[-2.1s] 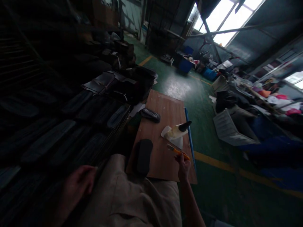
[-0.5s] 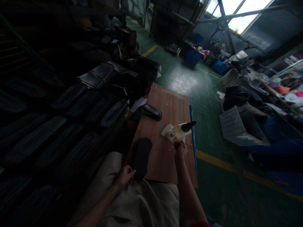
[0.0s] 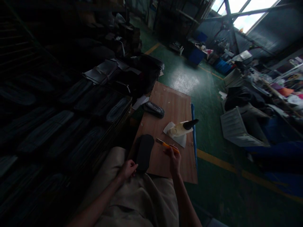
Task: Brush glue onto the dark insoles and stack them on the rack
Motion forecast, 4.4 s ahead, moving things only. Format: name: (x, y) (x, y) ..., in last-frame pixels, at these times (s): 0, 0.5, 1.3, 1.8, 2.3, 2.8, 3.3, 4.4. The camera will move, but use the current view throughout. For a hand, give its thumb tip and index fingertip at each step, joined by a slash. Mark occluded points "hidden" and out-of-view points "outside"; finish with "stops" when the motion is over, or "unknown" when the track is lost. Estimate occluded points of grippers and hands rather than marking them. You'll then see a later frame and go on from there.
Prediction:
orange-handled glue brush: (167, 146) (155, 142) (154, 155) (148, 170) (153, 143) (148, 161) (150, 170) (152, 167)
right hand: (171, 149)/(170, 146) (156, 146)/(152, 143) (155, 159)/(152, 157) (150, 173)/(147, 170) (154, 146)/(151, 143) (150, 164)/(147, 162) (154, 170)/(152, 168) (157, 167)/(155, 165)

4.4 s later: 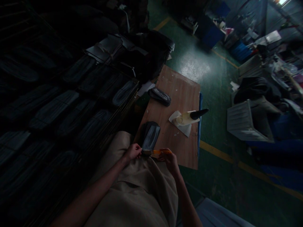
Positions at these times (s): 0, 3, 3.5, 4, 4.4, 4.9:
orange-handled glue brush: (157, 152) hidden hidden (164, 149) (164, 135) (162, 132)
dark insole: (151, 139) outside outside hidden hidden hidden
left hand: (143, 148)/(140, 150) outside outside (84, 128)/(80, 129) (144, 150)/(140, 150) (143, 148)/(141, 149)

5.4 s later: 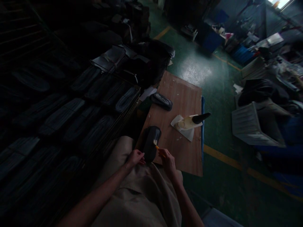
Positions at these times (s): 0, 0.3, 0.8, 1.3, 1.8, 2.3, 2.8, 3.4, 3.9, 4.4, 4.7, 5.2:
orange-handled glue brush: (160, 150) (156, 161) (161, 146) (158, 141) (160, 136) (156, 155) (160, 147) (163, 159) (164, 146) (164, 141) (165, 134) (165, 148)
right hand: (161, 154)/(158, 152) (158, 166)/(155, 164) (164, 147)/(162, 146) (159, 145)/(156, 142) (162, 138)/(160, 135) (159, 156)/(158, 155) (165, 147)/(163, 146) (167, 160)/(166, 159) (169, 149)/(167, 147) (168, 143)/(166, 142) (169, 136)/(167, 135) (169, 150)/(167, 150)

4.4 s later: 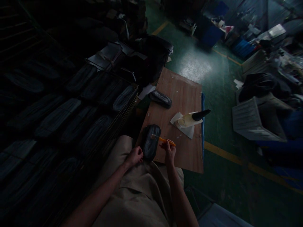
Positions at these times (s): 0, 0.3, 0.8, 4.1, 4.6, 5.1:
orange-handled glue brush: (164, 140) (164, 132) (165, 147) hidden hidden hidden
dark insole: (151, 143) (151, 143) (151, 143) outside outside outside
left hand: (143, 153)/(142, 154) (142, 153)/(142, 153) (142, 153)/(141, 153) outside unknown
right hand: (167, 141)/(166, 140) (168, 134)/(167, 134) (168, 149)/(167, 148) unknown

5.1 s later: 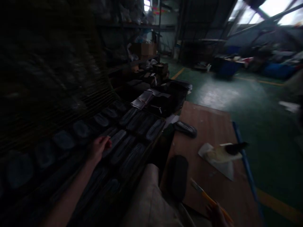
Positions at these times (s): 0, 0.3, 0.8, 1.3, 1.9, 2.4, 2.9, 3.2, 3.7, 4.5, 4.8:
orange-handled glue brush: hidden (229, 182) (219, 160) (219, 165) (223, 167) (204, 179) (189, 178) (205, 177) (192, 168) (190, 177) (189, 198)
left hand: (110, 138)/(109, 140) (161, 176)/(159, 176) (173, 188)/(167, 191) (173, 190)/(168, 194) (173, 190)/(168, 194) (172, 189)/(169, 192) stops

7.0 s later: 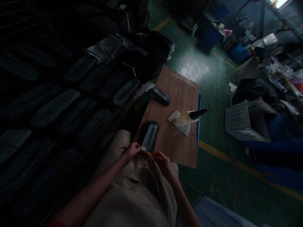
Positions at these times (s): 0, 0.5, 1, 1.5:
orange-handled glue brush: (152, 155) (162, 132) (156, 155) (153, 155)
right hand: (155, 158)/(152, 156) (162, 136)/(159, 133) (158, 158)/(155, 156) (155, 160)/(154, 157)

